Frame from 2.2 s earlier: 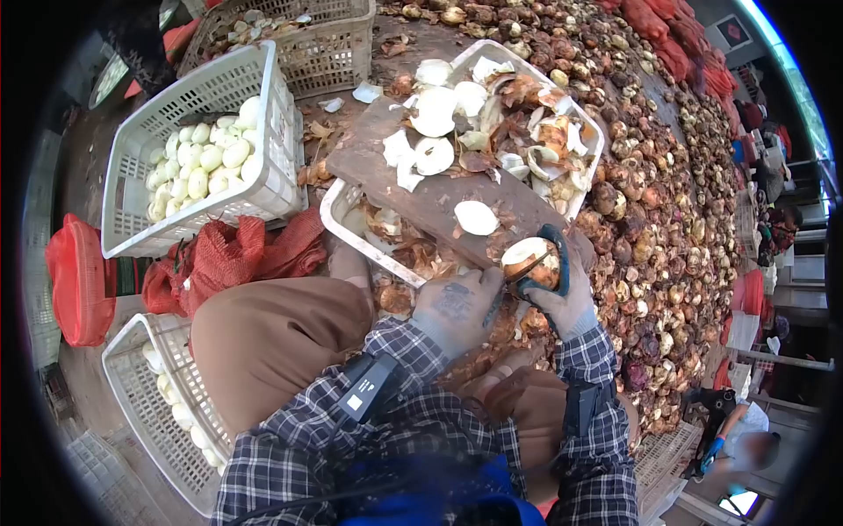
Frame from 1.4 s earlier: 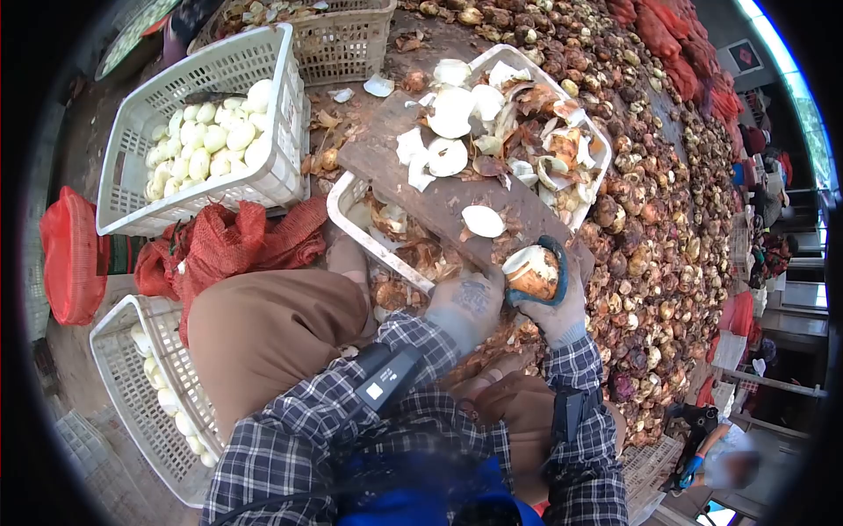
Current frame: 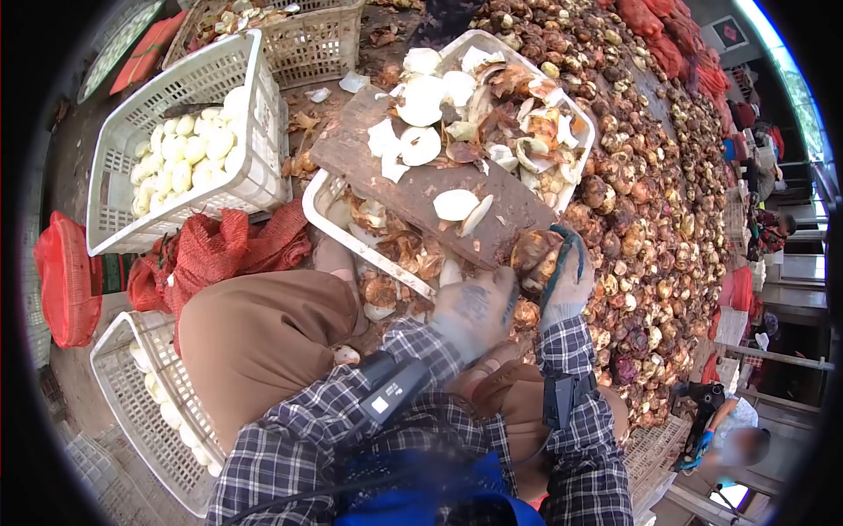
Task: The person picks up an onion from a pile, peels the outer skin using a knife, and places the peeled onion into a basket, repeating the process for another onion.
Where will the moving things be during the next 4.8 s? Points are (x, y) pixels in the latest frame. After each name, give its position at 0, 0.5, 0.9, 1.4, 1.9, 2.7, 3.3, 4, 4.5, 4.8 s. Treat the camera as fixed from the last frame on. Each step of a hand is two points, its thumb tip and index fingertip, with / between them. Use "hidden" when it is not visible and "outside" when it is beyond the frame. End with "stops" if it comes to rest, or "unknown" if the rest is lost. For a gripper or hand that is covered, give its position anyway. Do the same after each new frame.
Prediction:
large onion: (536, 258) (536, 260) (547, 262) (537, 262) (527, 254) (530, 251) (533, 271) (650, 287) (654, 298) (651, 303)
knife with wooden handle: (524, 277) (523, 278) (511, 267) (514, 266) (517, 266) hidden hidden (595, 201) (579, 311) (576, 311)
left hand: (506, 302)/(496, 279) (506, 308)/(498, 281) (513, 291)/(495, 253) (497, 281)/(485, 247) (498, 307)/(489, 282) (518, 296)/(491, 270) (498, 295)/(482, 273) (565, 247)/(566, 204) (528, 343)/(567, 289) (531, 346)/(557, 302)
right hand: (571, 246)/(563, 231) (571, 243)/(561, 231) (581, 256)/(570, 239) (569, 250)/(561, 231) (553, 246)/(555, 231) (559, 236)/(557, 225) (546, 276)/(542, 267) (675, 326)/(653, 233) (657, 359)/(665, 239) (638, 358)/(665, 248)

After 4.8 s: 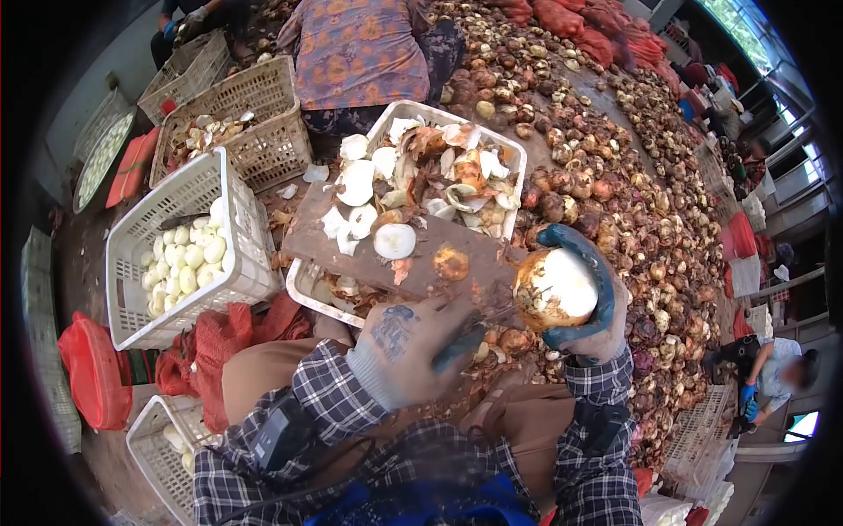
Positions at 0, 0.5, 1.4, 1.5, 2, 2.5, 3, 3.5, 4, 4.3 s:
large onion: (556, 288) (574, 283) (564, 274) (563, 274) (560, 271) (556, 270) (536, 282) (516, 295) (517, 293) (562, 284)
knife with wooden handle: (490, 317) (492, 321) (507, 300) (508, 310) (499, 292) (502, 296) (447, 234) (451, 216) (434, 207) (502, 272)
left hand: (457, 355)/(469, 314) (469, 358)/(476, 323) (469, 342)/(470, 292) (468, 340)/(471, 293) (456, 325)/(458, 281) (465, 334)/(460, 301) (446, 283)/(439, 234) (468, 277)/(455, 241) (463, 251)/(453, 240) (486, 306)/(495, 249)
right hand: (547, 340)/(566, 235) (589, 332)/(587, 224) (601, 295)/(568, 233) (604, 294)/(568, 234) (592, 295)/(570, 236) (579, 294)/(573, 232) (552, 308)/(553, 238) (547, 309)/(519, 245) (549, 304)/(529, 257) (603, 299)/(573, 250)

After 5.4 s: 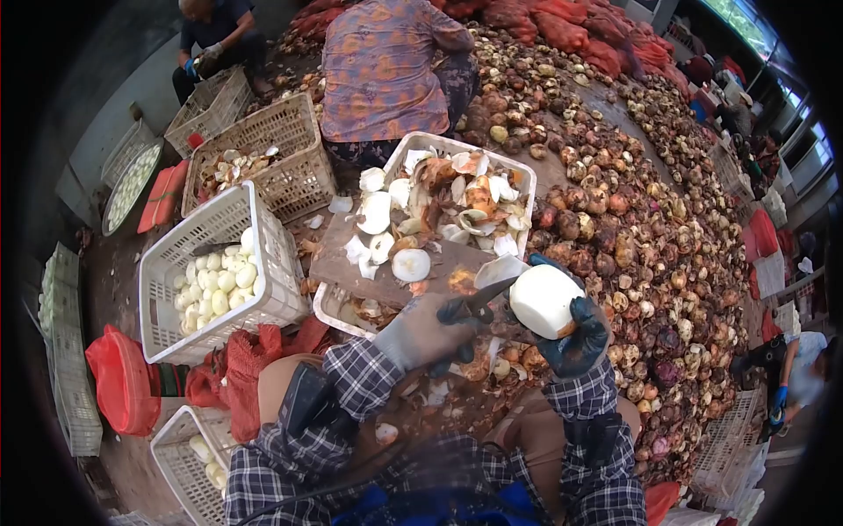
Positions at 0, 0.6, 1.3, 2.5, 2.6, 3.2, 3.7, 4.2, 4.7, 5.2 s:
large onion: (547, 301) (495, 308) (548, 291) (546, 314) (541, 318) (542, 305) (550, 296) (528, 299) (531, 297) (553, 287)
knife with wooden handle: (485, 295) (454, 345) (496, 311) (479, 320) (481, 319) (456, 282) (489, 303) (483, 313) (474, 307) (471, 284)
left hand: (478, 327)/(481, 325) (456, 295)/(467, 281) (470, 340)/(473, 287) (456, 351)/(465, 301) (457, 352)/(466, 302) (457, 317)/(455, 294) (479, 347)/(479, 315) (484, 342)/(482, 327) (479, 337)/(488, 336) (484, 315)/(492, 306)
right hand: (583, 302)/(547, 260) (483, 344)/(534, 252) (578, 299)/(554, 264) (563, 334)/(530, 268) (555, 338)/(525, 271) (563, 321)/(535, 260) (570, 314)/(557, 260) (547, 299)/(539, 253) (538, 308)/(538, 267) (587, 286)/(552, 256)

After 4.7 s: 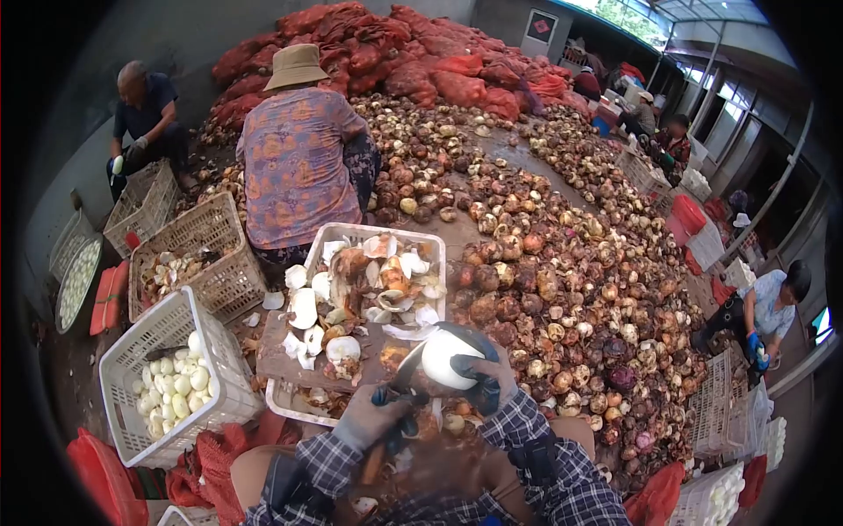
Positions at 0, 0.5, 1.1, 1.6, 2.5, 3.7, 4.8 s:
large onion: (452, 358) (472, 343) (416, 351) (457, 368) (481, 341) outside outside
knife with wooden handle: (400, 379) (391, 361) (346, 347) (376, 326) (384, 344) (378, 378) (414, 353)
left hand: (411, 403)/(419, 400) (407, 384)/(414, 375) (367, 359)/(378, 347) (390, 348)/(372, 342) (407, 376)/(397, 349) (404, 354)/(404, 351) (420, 369)/(425, 367)
right hand: (452, 368)/(447, 332) (490, 339)/(458, 319) (416, 379)/(434, 329) (457, 386)/(434, 335) (518, 331)/(463, 316) outside (511, 310)/(525, 310)

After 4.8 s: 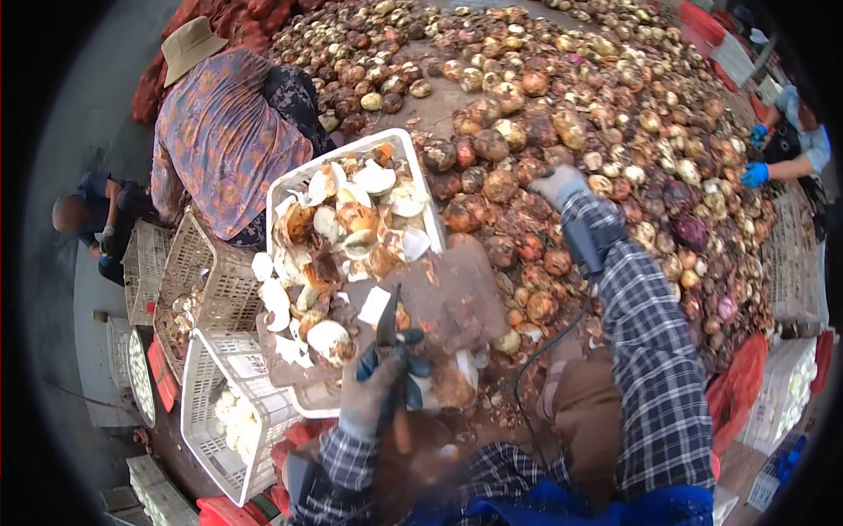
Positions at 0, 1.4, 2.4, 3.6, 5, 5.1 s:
brown onion: hidden hidden (453, 367) (434, 360) (438, 348) (442, 342)
knife with wooden handle: (387, 331) hidden (401, 357) (430, 371) hidden hidden
left hand: (398, 357)/(413, 340) (413, 308)/(410, 304) (424, 394)/(411, 365) (441, 415)/(413, 380) (435, 403)/(418, 382) (436, 396)/(418, 374)
right hand: (530, 184)/(550, 178) (560, 336)/(550, 323) (460, 385)/(459, 324) (436, 356)/(439, 315) (431, 333)/(430, 303) (438, 322)/(434, 300)

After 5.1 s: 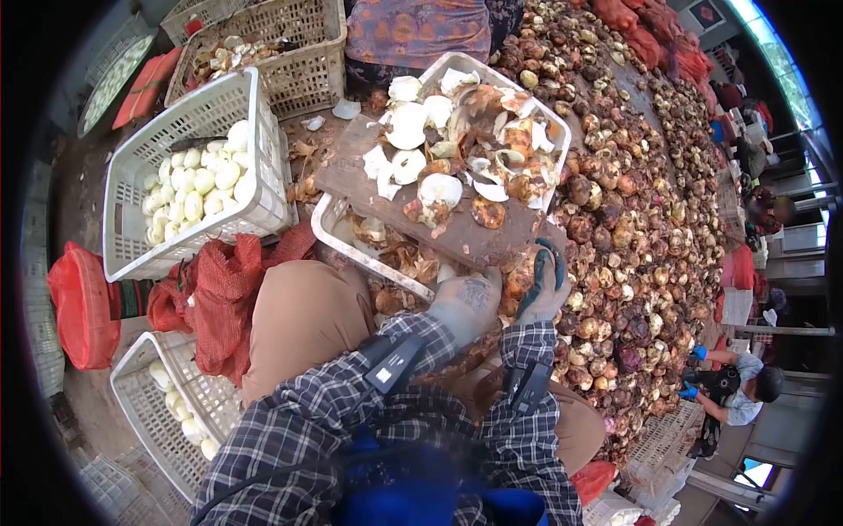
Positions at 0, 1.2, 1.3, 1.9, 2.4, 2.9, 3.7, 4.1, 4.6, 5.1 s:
brown onion: (524, 274) (513, 266) (504, 275) (538, 256) (527, 264) (529, 259) (528, 250) (529, 260) (534, 258) (571, 251)
knife with wooden handle: hidden hidden hidden hidden hidden (515, 272) hidden hidden hidden (515, 210)
left hand: (485, 308)/(480, 282) (489, 294)/(466, 253) (479, 287)/(468, 260) (483, 251)/(464, 231) (490, 279)/(479, 259) (490, 315)/(487, 278) (485, 286)/(478, 261) (475, 301)/(468, 272) (481, 293)/(468, 273) (540, 262)/(515, 225)
right hand: (544, 259)/(543, 245) (551, 258)/(549, 259) (532, 269)/(537, 265) (559, 262)/(569, 254) (555, 252)/(554, 240) (558, 250)/(552, 237) (553, 244)/(552, 236) (518, 268)/(561, 236) (513, 277)/(574, 245) (542, 274)/(612, 241)

